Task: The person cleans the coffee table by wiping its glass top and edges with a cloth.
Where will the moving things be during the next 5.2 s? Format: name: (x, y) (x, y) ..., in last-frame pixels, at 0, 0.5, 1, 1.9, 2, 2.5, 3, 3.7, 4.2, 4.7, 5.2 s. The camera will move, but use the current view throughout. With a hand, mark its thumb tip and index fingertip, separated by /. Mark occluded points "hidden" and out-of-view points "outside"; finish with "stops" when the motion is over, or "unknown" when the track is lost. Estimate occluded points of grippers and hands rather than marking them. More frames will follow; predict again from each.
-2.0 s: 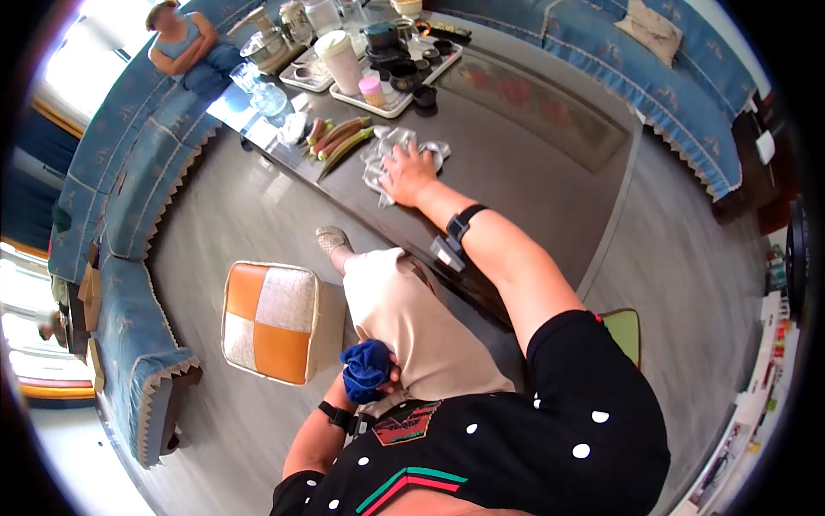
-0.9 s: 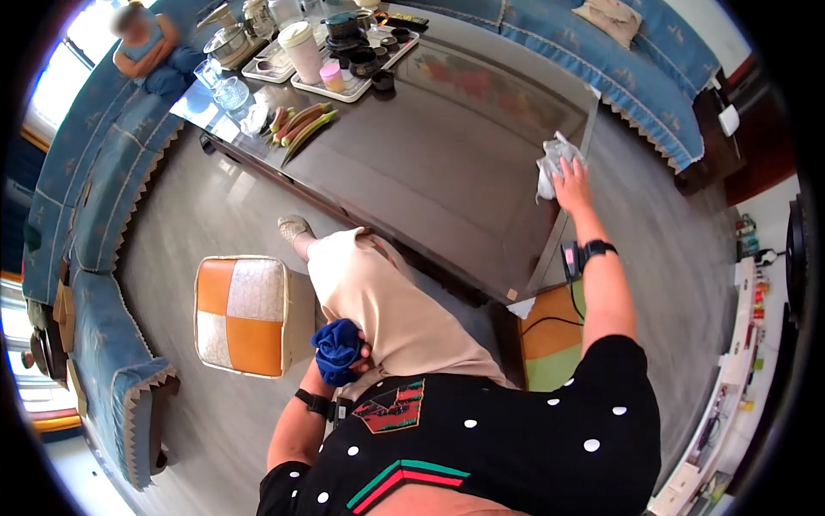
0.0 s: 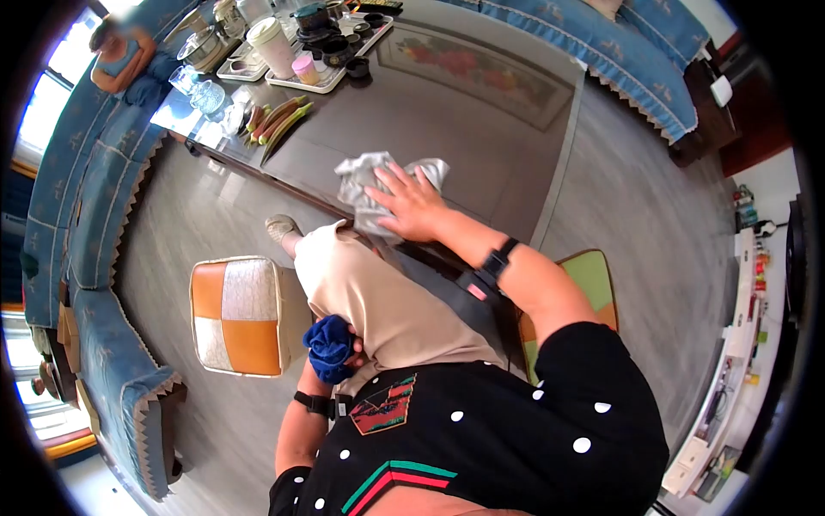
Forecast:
light grey cloth: (384, 188) (532, 138) (429, 140) (493, 143) (458, 138) (329, 155) (326, 168) (444, 234) (433, 227) (513, 138) (512, 215)
right hand: (383, 223)/(370, 189) (519, 146)/(525, 124) (411, 158)/(415, 129) (472, 157)/(486, 128) (436, 155)/(448, 122) (309, 195)/(309, 151) (324, 198)/(309, 176) (456, 267)/(429, 245) (430, 266)/(420, 227) (496, 150)/(507, 122) (505, 234)/(517, 200)

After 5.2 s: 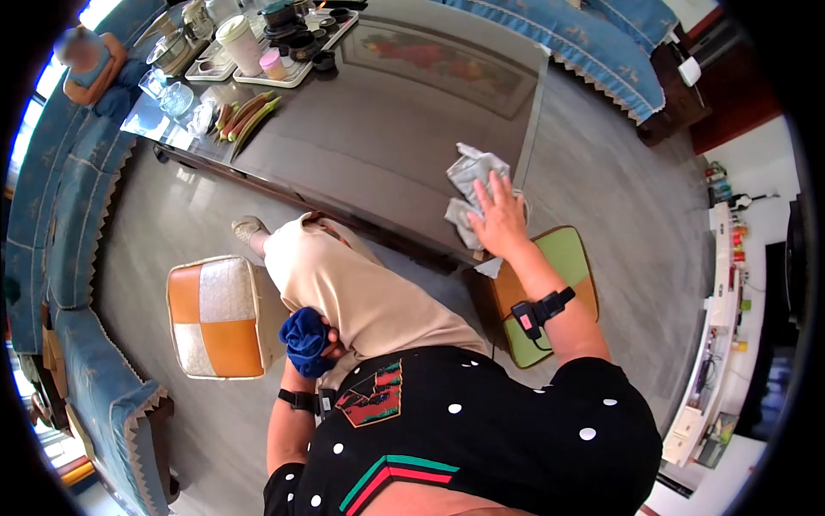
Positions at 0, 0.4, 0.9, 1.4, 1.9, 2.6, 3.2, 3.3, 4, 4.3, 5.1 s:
light grey cloth: (480, 193) (401, 158) (449, 114) (475, 154) (457, 103) (358, 180) (493, 88) (483, 80) (363, 74) (321, 106) (305, 116)
right hand: (474, 212)/(483, 179) (392, 179)/(385, 146) (445, 117)/(440, 101) (524, 134)/(530, 126) (444, 127)/(449, 100) (372, 213)/(363, 197) (478, 102)/(489, 84) (464, 92)/(474, 74) (331, 92)/(346, 70) (301, 137)/(301, 108) (282, 140)/(282, 114)

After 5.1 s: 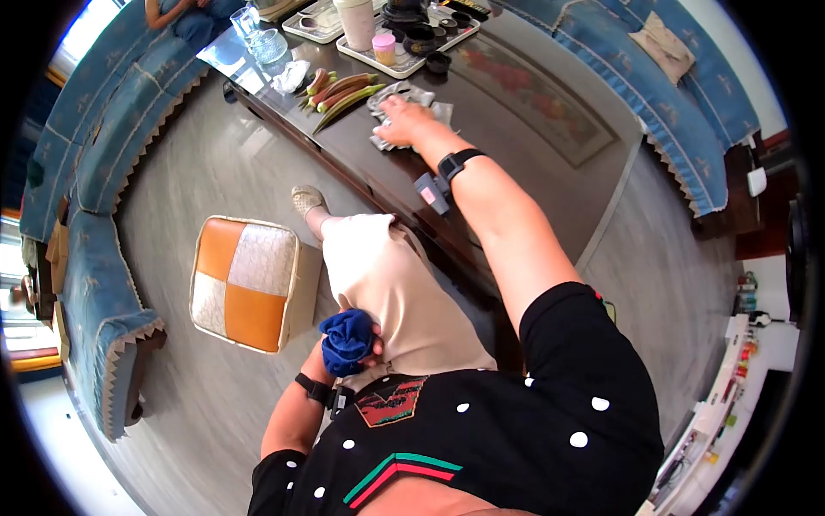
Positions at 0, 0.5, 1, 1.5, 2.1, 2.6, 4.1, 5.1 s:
light grey cloth: (407, 114) (402, 187) (572, 197) (512, 125) (472, 224) (580, 182) (532, 236) (544, 113)
dark blue cloth: (347, 341) (348, 344) (345, 343) (345, 343) (341, 348) (364, 369) (371, 369) (380, 353)
left hand: (341, 309)/(376, 330) (339, 314)/(373, 328) (339, 313)/(371, 330) (338, 311)/(374, 327) (334, 318)/(362, 331) (368, 349)/(380, 356) (377, 355)/(387, 357) (385, 329)/(388, 343)
right hand: (378, 131)/(384, 103) (394, 229)/(382, 197) (551, 216)/(564, 190) (480, 131)/(495, 110) (466, 264)/(458, 231) (562, 198)/(574, 174) (520, 274)/(522, 240) (524, 120)/(533, 101)

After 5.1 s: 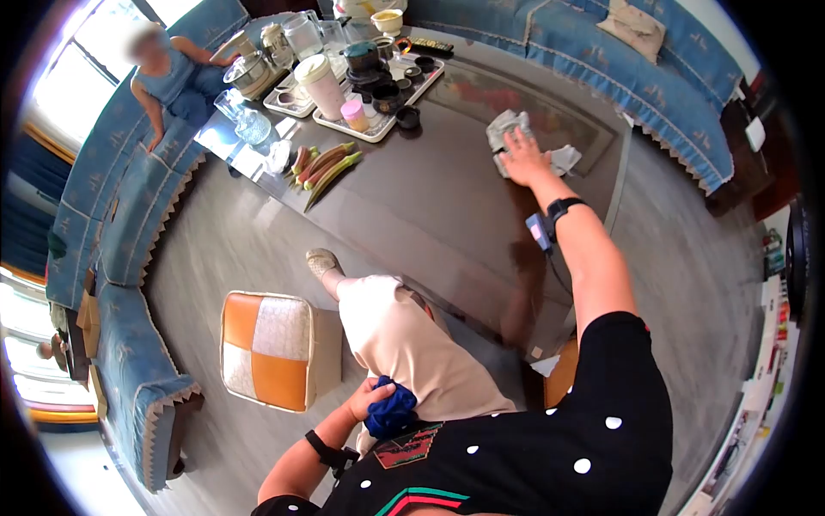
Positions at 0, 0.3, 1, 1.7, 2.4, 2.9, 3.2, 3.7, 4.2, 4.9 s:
light grey cloth: (522, 142) (471, 198) (520, 191) (463, 106) (593, 123) (604, 163) (556, 228) (563, 186) (615, 141) (623, 168)
right hand: (502, 155)/(507, 133) (457, 227)/(452, 194) (518, 215)/(517, 188) (445, 114)/(443, 98) (585, 123)/(595, 115) (600, 181)/(612, 169) (556, 262)/(568, 235) (554, 205)/(565, 181) (597, 144)/(623, 146) (618, 162)/(624, 177)

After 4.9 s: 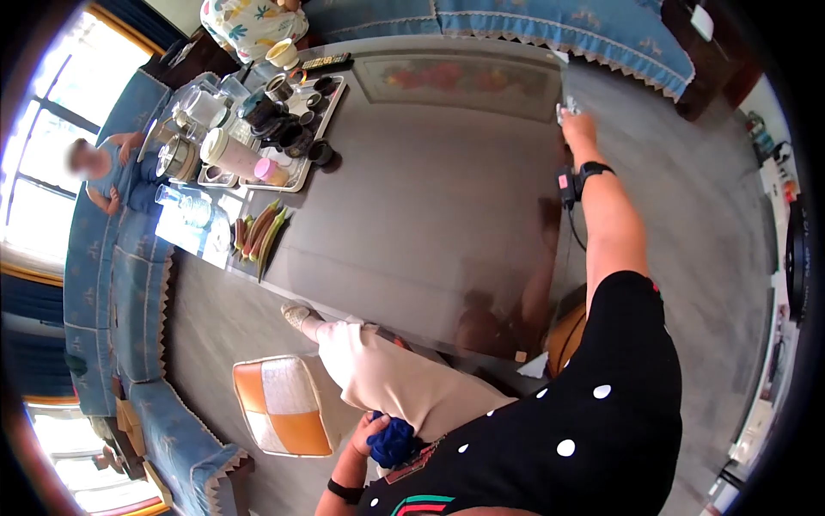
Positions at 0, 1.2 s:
light grey cloth: (570, 112) (561, 268)
right hand: (561, 108)/(574, 122) (550, 261)/(552, 261)

